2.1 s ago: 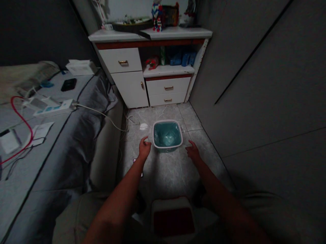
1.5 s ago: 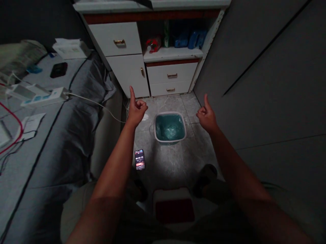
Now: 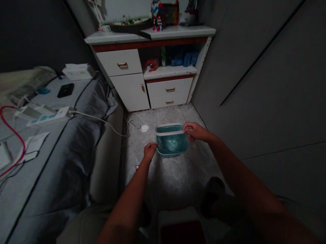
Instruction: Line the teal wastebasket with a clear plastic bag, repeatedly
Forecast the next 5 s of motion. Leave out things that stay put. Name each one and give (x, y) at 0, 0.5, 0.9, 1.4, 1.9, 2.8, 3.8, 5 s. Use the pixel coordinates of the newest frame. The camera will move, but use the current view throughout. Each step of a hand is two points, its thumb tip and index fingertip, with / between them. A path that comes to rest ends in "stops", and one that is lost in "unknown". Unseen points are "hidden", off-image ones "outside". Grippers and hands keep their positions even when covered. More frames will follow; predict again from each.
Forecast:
white hinged wastebasket rim: (170, 130) (169, 111) stops
clear plastic bag: (172, 142) (172, 142) (172, 142) (172, 142) (171, 141) (174, 142) (185, 169) (174, 171)
left hand: (157, 144)/(156, 144) (157, 144)/(156, 145) (158, 144)/(157, 145) (153, 141)/(154, 142) (150, 140)/(151, 140) (140, 129)/(141, 126) (125, 163)/(137, 146) (153, 147)/(151, 150)
right hand: (184, 133)/(183, 131) (181, 104)/(179, 99) (182, 109)/(179, 99) (189, 114)/(187, 104) (189, 134)/(189, 136) (200, 121)/(201, 127) (229, 149)/(228, 152) unknown

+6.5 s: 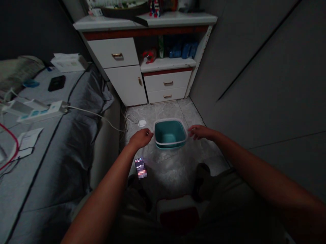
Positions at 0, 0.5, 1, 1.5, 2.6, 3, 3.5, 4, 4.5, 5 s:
white hinged wastebasket rim: (170, 131) (172, 135) (172, 135) (172, 135) (169, 134) (168, 122) (165, 105) stops
left hand: (153, 133)/(151, 136) (155, 141)/(152, 147) (140, 107)/(144, 126) (142, 75)/(152, 97) (145, 150)/(148, 151) (142, 154)/(145, 156) (144, 154)/(144, 157) (145, 154)/(145, 156) (140, 161)/(142, 155) unknown
right hand: (191, 132)/(188, 132) (187, 146)/(192, 151) (209, 106)/(208, 123) (201, 76)/(194, 96) (179, 149)/(174, 144) (181, 123)/(178, 123) (176, 108)/(174, 94) (184, 119)/(184, 112) (208, 152)/(206, 152) unknown

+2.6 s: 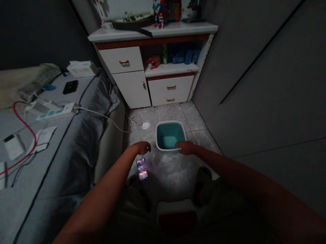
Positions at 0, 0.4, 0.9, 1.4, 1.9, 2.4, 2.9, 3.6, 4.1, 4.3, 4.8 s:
white hinged wastebasket rim: (171, 136) (169, 124) (167, 108) stops
clear plastic bag: (171, 167) (173, 166) (174, 165) (174, 165) (174, 160) (173, 164) (172, 169) (179, 135) (174, 134) (174, 135) (171, 139)
left hand: (146, 150)/(150, 152) (143, 154)/(146, 156) (146, 154)/(146, 157) (146, 154)/(147, 156) (141, 161)/(144, 155) unknown
right hand: (179, 151)/(176, 146) (182, 125)/(179, 126) (178, 111)/(175, 98) (185, 122)/(186, 115) (207, 154)/(206, 155) unknown

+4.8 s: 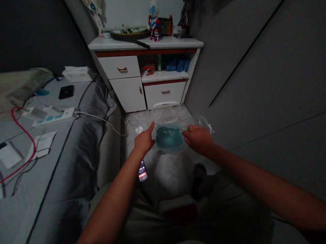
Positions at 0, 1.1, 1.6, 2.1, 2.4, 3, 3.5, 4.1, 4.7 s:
left hand: (153, 141)/(153, 123) (154, 140)/(154, 128) (154, 134)/(157, 129) (144, 133)/(145, 127) (157, 137)/(161, 135) (155, 144)/(156, 143) (155, 150)/(156, 151) (155, 150)/(155, 150) (154, 133)/(151, 129)

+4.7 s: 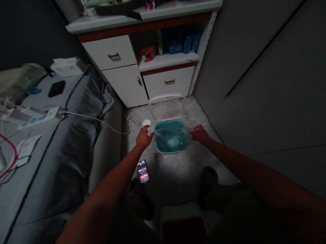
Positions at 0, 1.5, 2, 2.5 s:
white hinged wastebasket rim: (167, 107) (167, 107) (167, 107) (169, 119)
left hand: (153, 132)/(150, 128) (157, 124)/(156, 125) (152, 119)/(152, 120) (150, 117)/(153, 120)
right hand: (189, 132)/(192, 128) (184, 126)/(184, 126) (189, 124)/(189, 125) (189, 114)/(186, 115)

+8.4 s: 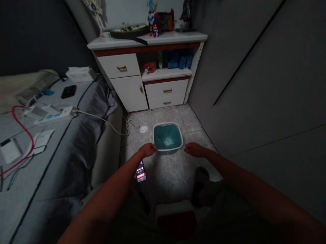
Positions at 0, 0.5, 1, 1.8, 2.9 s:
left hand: (155, 149)/(153, 152) (154, 127)/(149, 133) (151, 116)/(129, 86) (150, 123)/(145, 124) (152, 153)/(154, 152)
right hand: (185, 149)/(188, 154) (177, 124)/(180, 129) (187, 109)/(202, 77) (180, 120)/(178, 112) (179, 150)/(176, 149)

